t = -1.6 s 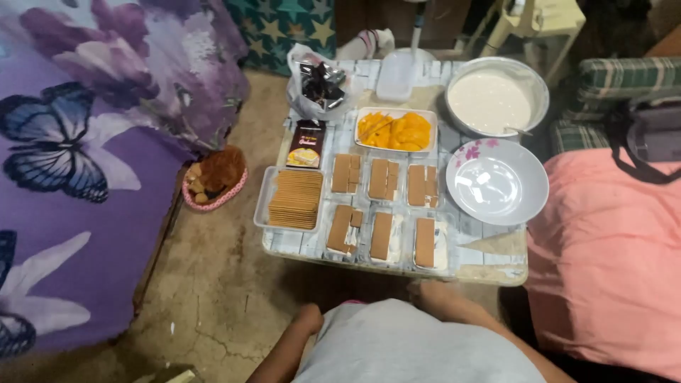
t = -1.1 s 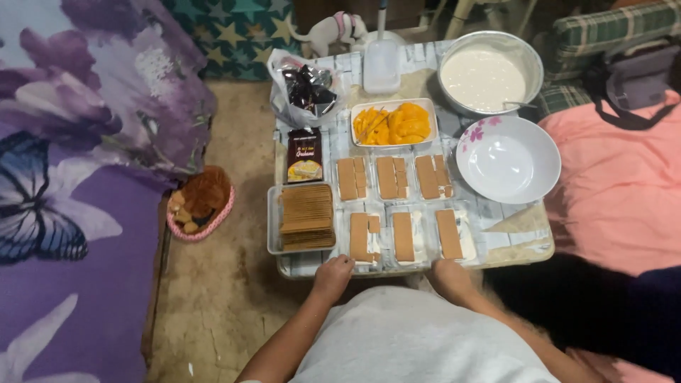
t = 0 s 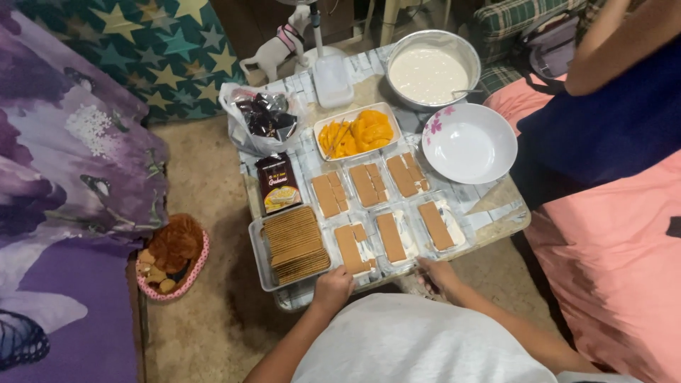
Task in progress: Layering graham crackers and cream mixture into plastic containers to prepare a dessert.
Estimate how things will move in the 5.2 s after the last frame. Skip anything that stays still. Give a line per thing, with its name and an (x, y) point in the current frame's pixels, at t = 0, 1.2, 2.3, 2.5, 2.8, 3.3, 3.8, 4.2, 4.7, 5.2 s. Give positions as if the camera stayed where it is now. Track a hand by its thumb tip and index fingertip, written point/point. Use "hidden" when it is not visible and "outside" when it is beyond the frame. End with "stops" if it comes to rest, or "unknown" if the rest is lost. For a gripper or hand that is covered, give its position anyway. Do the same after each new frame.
graham cracker: hidden hidden hidden hidden hidden hidden hidden (300, 244) (300, 238) (301, 229)
left hand: (354, 281)/(348, 283) (345, 285)/(345, 282) (292, 258)/(290, 254) (291, 258)/(290, 254) (291, 259)/(286, 253) (289, 258)/(289, 253) (286, 251)/(288, 246) (275, 252)/(281, 246) (297, 243)/(282, 228) (302, 238)/(298, 241)
right hand: (418, 259)/(416, 272) (451, 257)/(448, 259) (416, 259)/(412, 266) (417, 261)/(413, 268) (432, 255)/(425, 269) (447, 258)/(440, 263) (393, 256)/(393, 263) (325, 236)/(327, 245) (310, 232)/(309, 226) (310, 233)/(308, 224)

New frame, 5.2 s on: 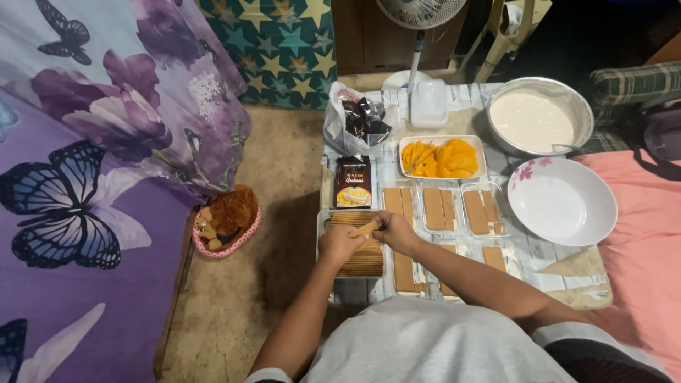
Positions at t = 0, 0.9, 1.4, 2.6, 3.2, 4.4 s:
graham cracker: (366, 228) (347, 237) (338, 250) (342, 248) (341, 248) (367, 236)
small graham cracker piece: hidden (408, 218) (542, 220) (451, 257) (419, 271) hidden
left hand: (366, 236)/(360, 238) (352, 232)/(343, 234) (339, 236)/(333, 240) (346, 234)/(339, 237) (349, 234)/(345, 237) (367, 241)/(365, 231)
right hand: (372, 235)/(372, 226) (408, 233)/(404, 224) (551, 218)/(554, 220) (447, 255)/(448, 255) (425, 265)/(426, 263) (374, 239)/(376, 231)

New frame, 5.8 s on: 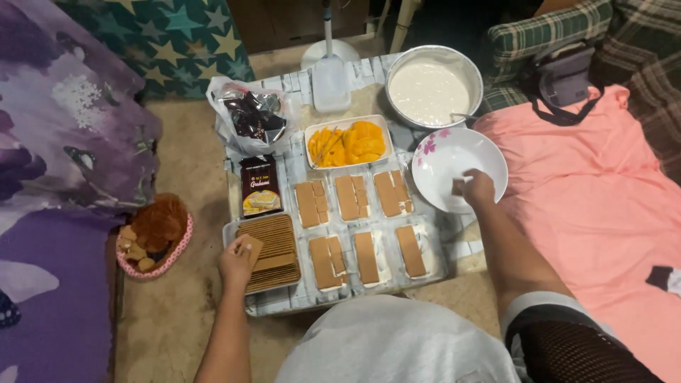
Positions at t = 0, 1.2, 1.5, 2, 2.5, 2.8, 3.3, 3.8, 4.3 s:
graham cracker: (250, 249) (252, 253) (251, 254) (249, 251) (257, 249) (266, 245) (250, 249) (242, 251) (250, 252)
small graham cracker piece: (459, 187) (386, 242) (382, 242) (378, 240) stops
small graham cracker piece: hidden hidden hidden hidden hidden hidden (298, 236) (456, 189) (468, 179)
left hand: (248, 244)/(245, 234) (254, 254)/(243, 243) (253, 256)/(243, 242) (253, 253)/(244, 239) (266, 245)/(258, 239) (274, 253)/(269, 243) (257, 247)/(249, 238) (250, 251)/(243, 246) (257, 252)/(251, 247)
right hand: (460, 183)/(463, 173) (388, 238)/(391, 235) (383, 239)/(386, 235) (376, 243)/(376, 245) (299, 246)/(296, 228) (277, 247)/(277, 237) (296, 233)/(295, 231) (462, 181)/(463, 178) (474, 174)/(473, 173)

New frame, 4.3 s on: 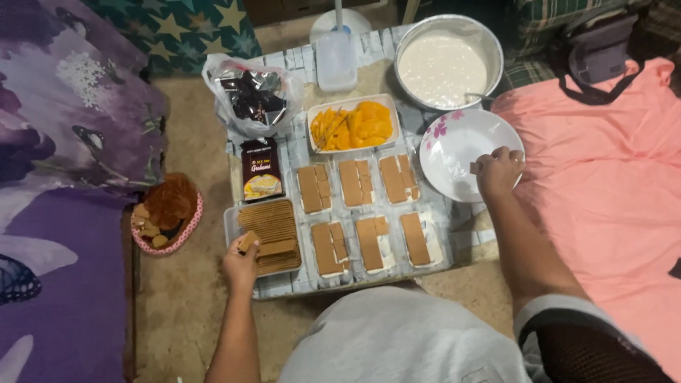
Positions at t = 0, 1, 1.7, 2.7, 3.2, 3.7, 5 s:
graham cracker: (248, 242) (245, 244) (269, 233) (271, 232) (272, 221) (261, 230) (256, 234)
small graham cracker piece: (476, 168) (382, 248) hidden (380, 243) stops
left hand: (255, 242)/(250, 237) (253, 246)/(245, 237) (271, 238)/(267, 229) (274, 235)/(269, 230) (273, 227)/(271, 222) (262, 229)/(260, 224) (261, 236)/(253, 236)
right hand: (484, 163)/(482, 162) (384, 251)/(383, 246) (280, 236)/(280, 221) (275, 237)/(280, 230) (279, 225)/(280, 216) (276, 222)/(278, 219) (472, 171)/(477, 171)

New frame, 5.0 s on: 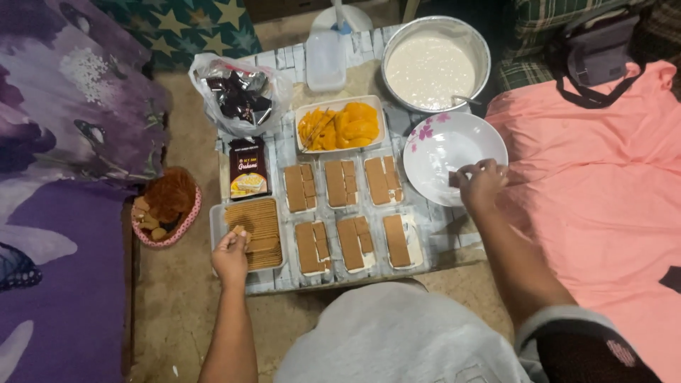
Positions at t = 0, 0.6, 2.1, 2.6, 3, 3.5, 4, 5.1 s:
small graham cracker piece: (455, 179) (407, 227) stops
left hand: (243, 234)/(237, 233) (246, 236)/(242, 233) (249, 238)/(251, 231) (242, 228)/(240, 227) (352, 196)/(353, 191) (438, 190)/(435, 188) (421, 188)/(417, 186) (367, 263)/(368, 264)
right hand: (458, 175)/(464, 175) (406, 220)/(409, 216) (258, 232)/(260, 228) (324, 199)/(327, 200) (469, 187)/(474, 185) (461, 190)/(466, 188) (449, 199)/(453, 202) (379, 265)/(383, 267)

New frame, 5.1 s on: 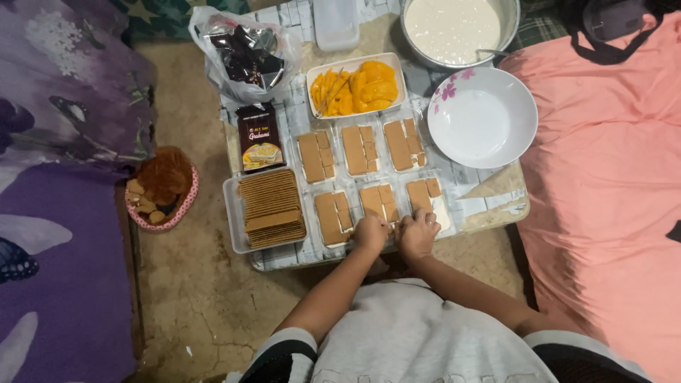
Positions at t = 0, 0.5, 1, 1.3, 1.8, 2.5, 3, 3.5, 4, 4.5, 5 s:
graham cracker piece: hidden hidden hidden hidden hidden hidden hidden (283, 203) (278, 195) (259, 196) (257, 196)
left hand: (387, 225)/(388, 226) (388, 226)/(387, 223) (388, 225)/(384, 226) (379, 220)/(379, 214) (376, 209)/(374, 210) (359, 207)/(356, 198) (273, 212)/(273, 209) (281, 211)/(275, 213) (276, 204)/(272, 198) (265, 201)/(263, 198) (264, 192)/(258, 192)
right hand: (400, 227)/(405, 228) (406, 233)/(400, 229) (406, 231)/(397, 227) (403, 231)/(392, 226) (398, 236)/(392, 230) (403, 223)/(394, 217) (353, 244)/(351, 240) (292, 191)/(298, 201) (285, 200)/(281, 187) (278, 198)/(278, 189) (461, 127)/(466, 124)

